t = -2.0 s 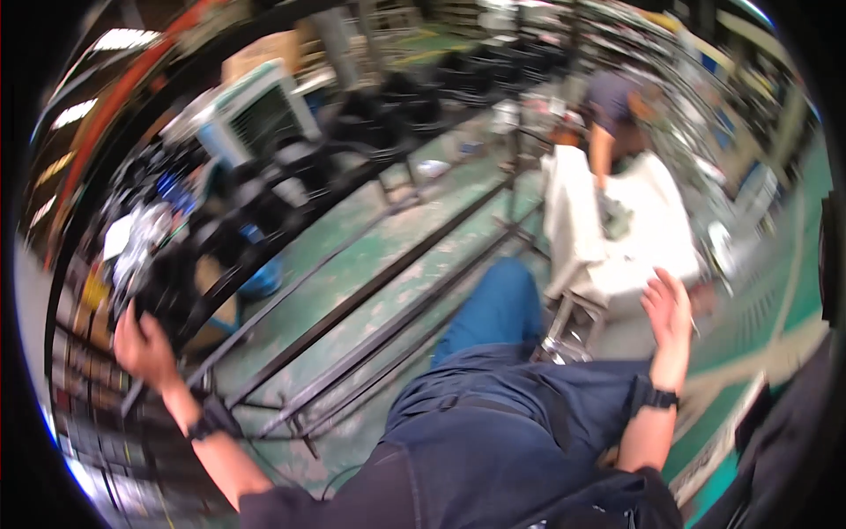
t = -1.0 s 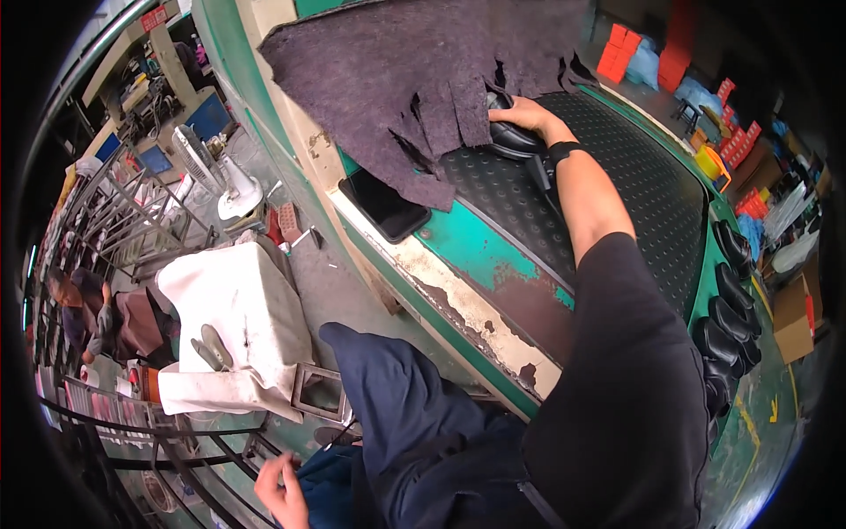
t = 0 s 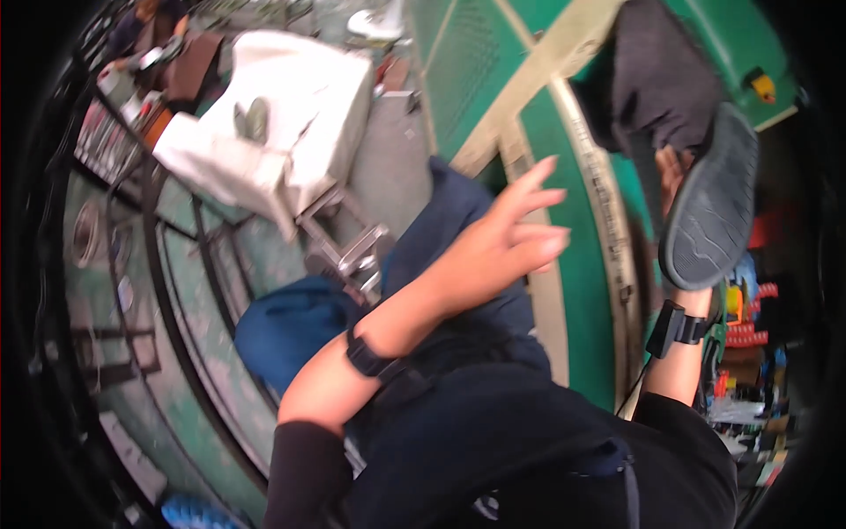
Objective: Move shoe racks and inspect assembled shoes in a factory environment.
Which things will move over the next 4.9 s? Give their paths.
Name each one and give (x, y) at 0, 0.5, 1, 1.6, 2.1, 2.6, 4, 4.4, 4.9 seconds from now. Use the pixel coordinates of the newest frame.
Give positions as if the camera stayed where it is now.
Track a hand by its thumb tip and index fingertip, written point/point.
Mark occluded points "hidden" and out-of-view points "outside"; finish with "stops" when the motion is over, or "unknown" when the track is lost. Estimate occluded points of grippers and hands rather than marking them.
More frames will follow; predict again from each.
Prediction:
black leather shoe: (710, 198) (392, 292) (401, 300) (385, 316) (389, 320) (368, 278) (269, 278) (120, 198) (122, 184)
left hand: (556, 243)/(544, 166) (361, 301)/(393, 282) (370, 246)/(373, 238) (340, 230)/(358, 232) (332, 247)/(354, 240) (332, 298)/(371, 269) (311, 302)/(279, 278) (159, 175)/(147, 193) (304, 274)/(300, 251)
right hand: (716, 186)/(692, 154) (403, 205)/(391, 220) (394, 211)/(385, 226) (354, 237)/(345, 250) (360, 243)/(349, 256) (380, 193)/(353, 204) (288, 244)/(262, 247) (330, 180)/(310, 189) (338, 174)/(324, 185)

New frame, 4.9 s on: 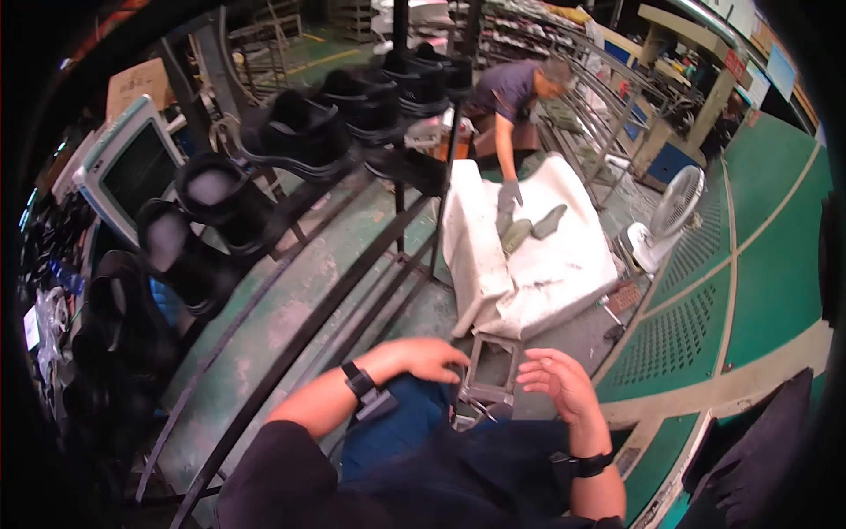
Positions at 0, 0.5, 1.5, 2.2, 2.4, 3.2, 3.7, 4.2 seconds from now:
left hand: (455, 381)/(467, 364) (451, 370)/(458, 352) (444, 354)/(446, 339) (448, 348)/(451, 333) (446, 346)/(451, 333) (447, 350)/(452, 335) (417, 332)/(422, 321) (415, 333)/(420, 322)
right hand: (546, 362)/(531, 356) (620, 401)/(605, 396) (585, 462)/(584, 441) (591, 453)/(588, 434) (590, 454)/(588, 434) (588, 457)/(585, 438) (565, 455)/(564, 436) (569, 456)/(568, 437)

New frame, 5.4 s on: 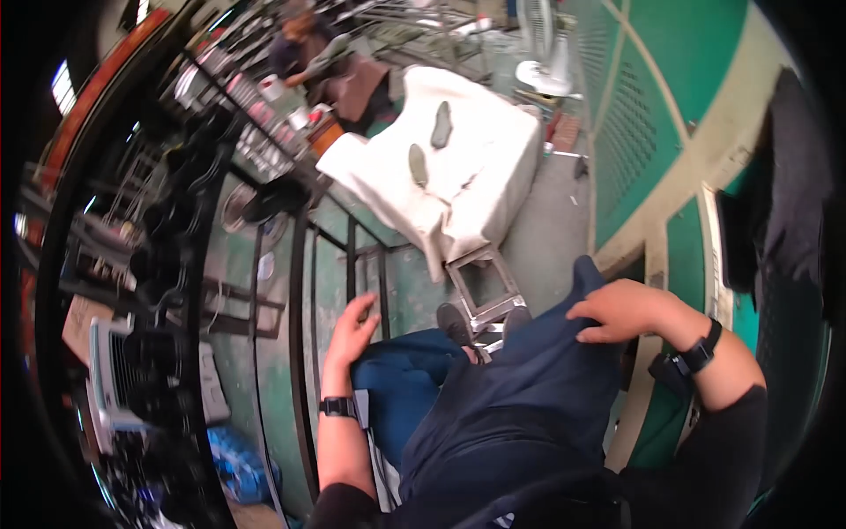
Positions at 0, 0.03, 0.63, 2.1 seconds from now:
left hand: (376, 318)/(373, 295) (367, 315)/(362, 291) (313, 330)/(298, 325) (312, 328)/(299, 326)

